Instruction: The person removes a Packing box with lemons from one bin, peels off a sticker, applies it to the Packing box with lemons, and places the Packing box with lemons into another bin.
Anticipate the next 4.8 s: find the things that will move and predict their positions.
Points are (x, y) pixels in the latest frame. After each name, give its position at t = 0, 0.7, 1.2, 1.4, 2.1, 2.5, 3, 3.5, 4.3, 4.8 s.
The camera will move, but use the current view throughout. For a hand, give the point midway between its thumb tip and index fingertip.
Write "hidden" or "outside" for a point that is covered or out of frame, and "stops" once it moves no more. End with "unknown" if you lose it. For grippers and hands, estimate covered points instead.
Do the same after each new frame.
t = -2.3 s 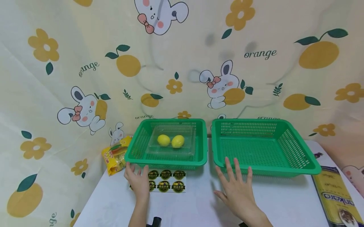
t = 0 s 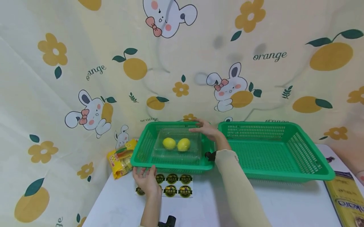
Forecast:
clear plastic box with two lemons: (177, 144) (177, 144) (176, 144) (175, 144) (172, 144) (172, 144) (171, 144) (171, 145) (170, 139) (177, 136)
right hand: (195, 124) (194, 127) (195, 130) (196, 131) (193, 133) (193, 134) (192, 135) (192, 134) (194, 127) (205, 120)

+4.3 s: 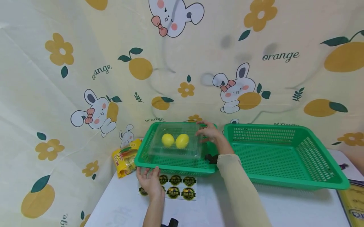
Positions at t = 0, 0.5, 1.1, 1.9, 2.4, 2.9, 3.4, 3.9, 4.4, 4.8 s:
clear plastic box with two lemons: (175, 140) (181, 137) (229, 177) (250, 221) (246, 215) (246, 214) (246, 215) stops
left hand: (150, 165) (150, 165) (150, 165) (151, 166) (151, 166) (151, 166) (151, 166) (140, 168) (141, 174) (146, 177)
right hand: (199, 128) (210, 121) (259, 150) (279, 196) (273, 193) (274, 192) (274, 191) (275, 193) (278, 192) (279, 193)

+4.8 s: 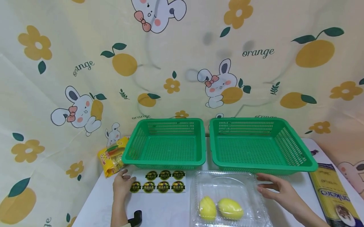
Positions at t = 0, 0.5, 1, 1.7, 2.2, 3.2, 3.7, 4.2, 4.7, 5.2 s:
white sheet of round stickers: (157, 181) (160, 181) (164, 181) (166, 180) (158, 173) (211, 177) (219, 180) (222, 183) (205, 188) (160, 187)
round black and yellow sticker: (151, 175) (153, 175) (158, 174) (160, 173) (156, 167) (208, 171) (216, 177) (218, 179) (225, 174) (237, 176)
left hand: (134, 174) (136, 174) (141, 173) (149, 172) (141, 164) (192, 177) (201, 183) (203, 182) (183, 180) (137, 177)
right hand: (260, 180) (260, 181) (260, 181) (260, 180) (253, 174) (218, 184) (218, 185) (220, 188) (238, 174) (249, 175)

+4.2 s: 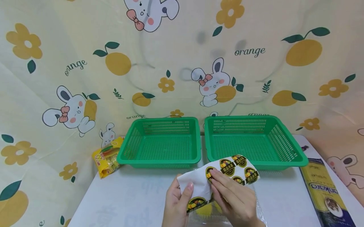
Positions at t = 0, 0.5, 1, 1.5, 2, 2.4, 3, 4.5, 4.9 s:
white sheet of round stickers: (216, 180) (199, 184) (154, 185) stops
round black and yellow sticker: (212, 175) (219, 171) (231, 173) (243, 177) (248, 180) (239, 183) (235, 183) (223, 188) (223, 188)
left hand: (198, 179) (178, 177) (132, 176) (131, 175) (135, 170) (229, 189) (243, 186) (220, 189) (219, 191)
right hand: (213, 184) (231, 170) (242, 171) (253, 175) (257, 178) (250, 181) (242, 186) (235, 188) (232, 189)

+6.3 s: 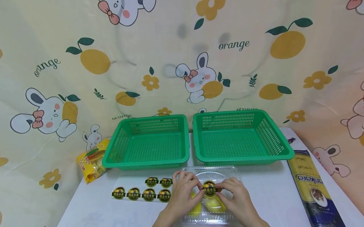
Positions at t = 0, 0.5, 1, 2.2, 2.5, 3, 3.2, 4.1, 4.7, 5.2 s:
left hand: (207, 191) (207, 192) (208, 193) (206, 182) (204, 179) (202, 176) (201, 175) (188, 182) stops
right hand: (218, 191) (216, 191) (212, 189) (216, 174) (218, 173) (219, 175) (220, 175) (249, 171) (286, 158) (284, 154)

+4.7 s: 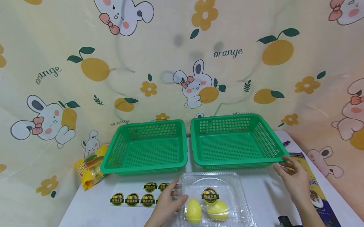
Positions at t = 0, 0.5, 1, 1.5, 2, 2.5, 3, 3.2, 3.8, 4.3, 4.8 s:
clear plastic box with two lemons: (214, 200) (213, 200) (212, 198) (209, 196) (211, 166) (219, 129) (239, 123) (242, 123) (243, 129) (242, 137) (240, 138)
round black and yellow sticker: (210, 195) (210, 196) (208, 195) (205, 191) (205, 162) (214, 123) (235, 118) (237, 118) (240, 124) (238, 132) (237, 134)
left hand: (186, 186) (185, 188) (185, 188) (180, 183) (180, 157) (194, 120) (214, 114) (216, 114) (221, 121) (221, 130) (220, 132)

